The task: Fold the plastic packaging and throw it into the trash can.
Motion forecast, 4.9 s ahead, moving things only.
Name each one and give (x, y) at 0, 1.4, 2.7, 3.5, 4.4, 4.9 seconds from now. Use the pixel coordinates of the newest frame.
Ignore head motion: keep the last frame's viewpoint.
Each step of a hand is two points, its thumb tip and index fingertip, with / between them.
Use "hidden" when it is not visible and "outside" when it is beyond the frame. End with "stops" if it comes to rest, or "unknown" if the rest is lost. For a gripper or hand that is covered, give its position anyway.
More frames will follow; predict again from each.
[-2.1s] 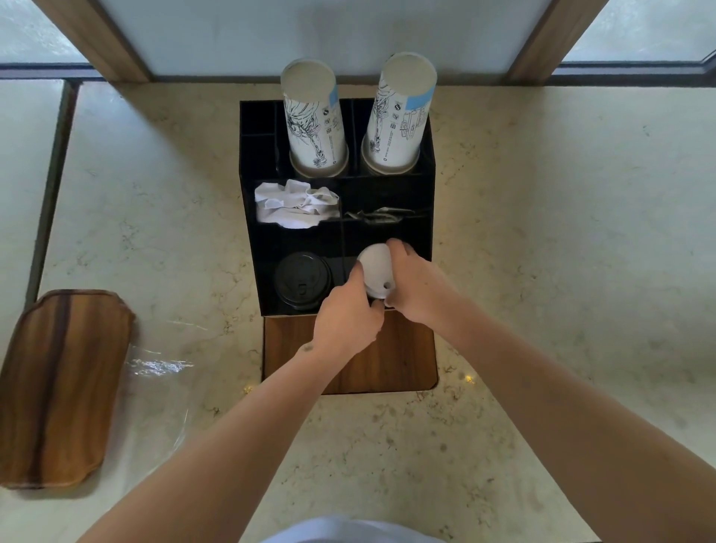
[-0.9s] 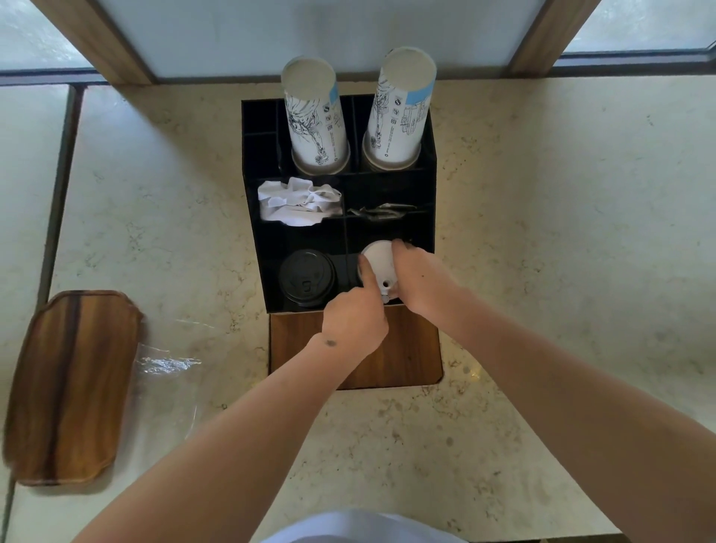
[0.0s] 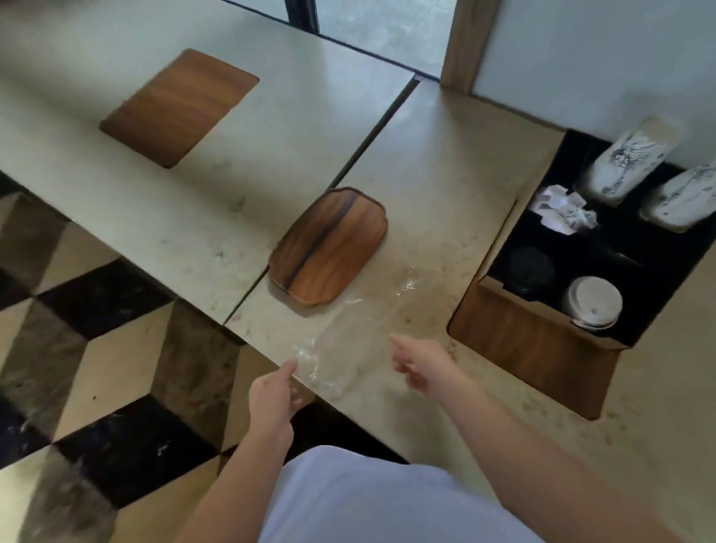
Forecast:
clear plastic packaging sleeve: (356, 334) (538, 398) (505, 386) (467, 403) (467, 415) (466, 414)
left hand: (297, 361)/(293, 376) (588, 342)/(575, 343) (525, 339)/(509, 346) (474, 393)/(448, 388) (439, 465)/(429, 471) (422, 468)/(408, 461)
right hand: (390, 343)/(387, 348) (600, 342)/(596, 336) (566, 370)/(558, 373) (555, 371)/(565, 345) (475, 365)/(469, 322) (485, 361)/(475, 319)

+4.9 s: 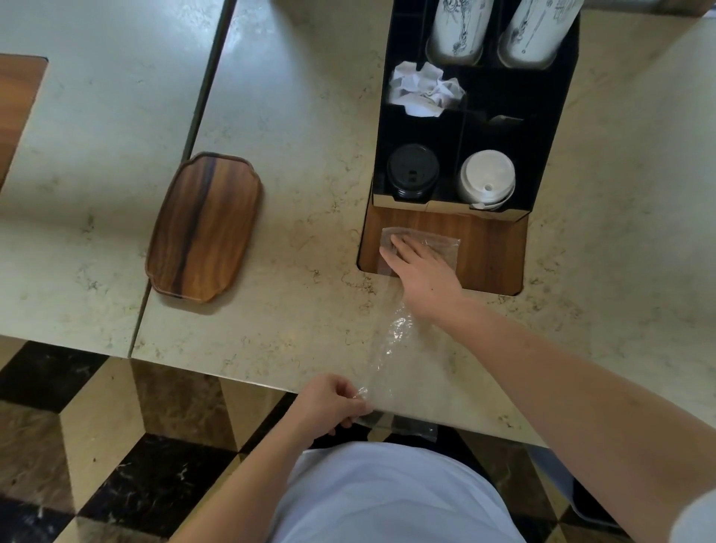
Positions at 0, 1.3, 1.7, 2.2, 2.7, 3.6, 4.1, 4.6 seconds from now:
clear plastic packaging sleeve: (412, 336) (413, 329) (410, 329) (415, 335) (415, 338) (427, 349) stops
left hand: (372, 407)/(359, 405) (405, 235)/(401, 236) (385, 240)/(387, 243) (386, 254)/(382, 253) (395, 248)/(390, 232) (398, 273)/(399, 270) (405, 267)/(405, 256) (397, 264)/(403, 270)
right hand: (408, 280)/(384, 242) (456, 245)/(457, 253) (459, 250)/(457, 254) (453, 258)/(450, 259) (439, 258)/(440, 246) (466, 273)/(459, 270) (456, 275)/(458, 265) (463, 274)/(463, 279)

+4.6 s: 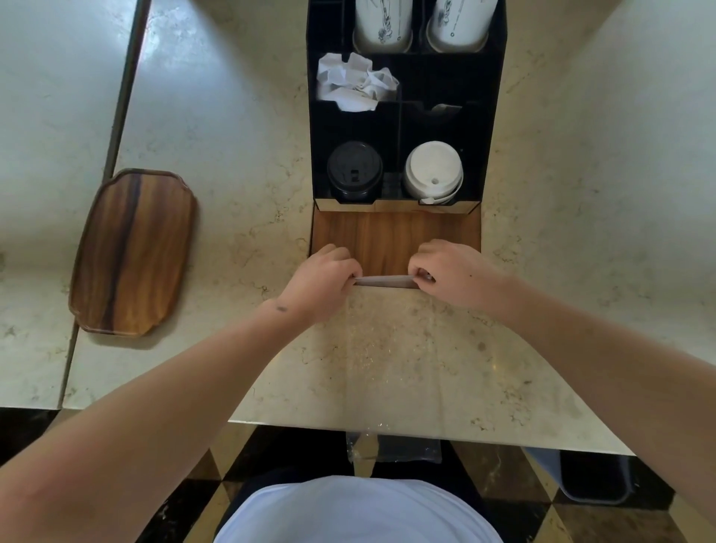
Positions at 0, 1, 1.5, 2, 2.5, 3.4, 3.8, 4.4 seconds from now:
left hand: (349, 272)/(357, 277) (354, 280)/(356, 274) (347, 294)/(348, 295) (358, 285)/(357, 272) (345, 296)/(350, 300) (343, 303)/(344, 307) (336, 318)/(343, 316) (355, 313)/(351, 302)
right hand: (419, 275)/(420, 280) (415, 282)/(414, 277) (437, 294)/(424, 295) (409, 293)/(411, 284) (424, 294)/(428, 301) (425, 305)/(427, 310) (430, 324)/(421, 316) (413, 317)/(416, 313)

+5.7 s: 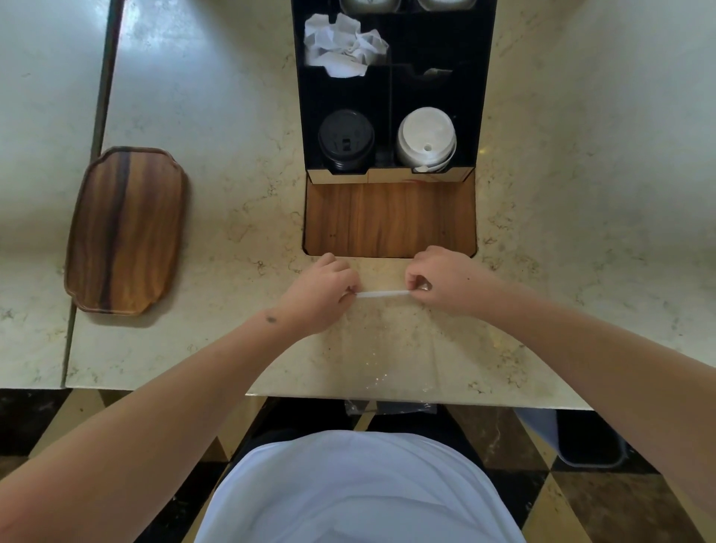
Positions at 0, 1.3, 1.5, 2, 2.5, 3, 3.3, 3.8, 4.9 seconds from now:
clear plastic packaging sleeve: (387, 341) (377, 343) (377, 343) (376, 344) (376, 346) (379, 347) (377, 349) (375, 346) (375, 354)
left hand: (352, 290)/(353, 291) (324, 315)/(336, 315) (342, 322)/(343, 318) (342, 304)/(343, 307) (342, 326)/(340, 324) (344, 317)/(345, 320) (328, 329)/(335, 333) (345, 325)/(344, 318) (346, 328)/(345, 319)
right hand: (413, 288)/(413, 293) (419, 311)/(418, 316) (415, 326)/(410, 316) (409, 311)/(411, 313) (412, 331)/(414, 332) (408, 316)/(410, 321) (418, 331)/(418, 334) (404, 325)/(407, 321) (400, 334)/(402, 330)

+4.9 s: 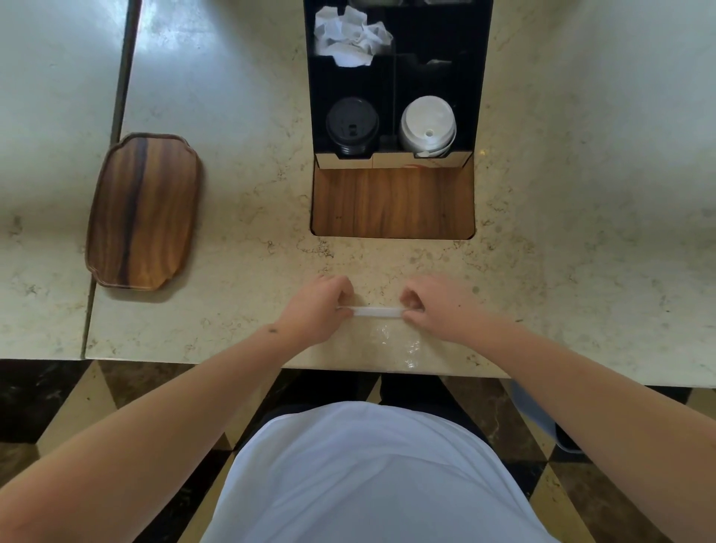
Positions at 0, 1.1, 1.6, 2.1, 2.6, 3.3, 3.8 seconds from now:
clear plastic packaging sleeve: (378, 328) (380, 335) (376, 343) (377, 346) (377, 349) (374, 356) (424, 324)
left hand: (351, 304)/(350, 296) (347, 319)/(349, 319) (346, 343)/(347, 342) (340, 338)/(342, 340) (345, 342)/(347, 336) (346, 355)/(343, 352) (417, 321)/(420, 328)
right hand: (402, 309)/(404, 305) (412, 325)/(410, 328) (410, 339)/(414, 342) (413, 340)/(416, 345) (405, 344)/(406, 340) (402, 365)/(411, 365) (429, 328)/(432, 345)

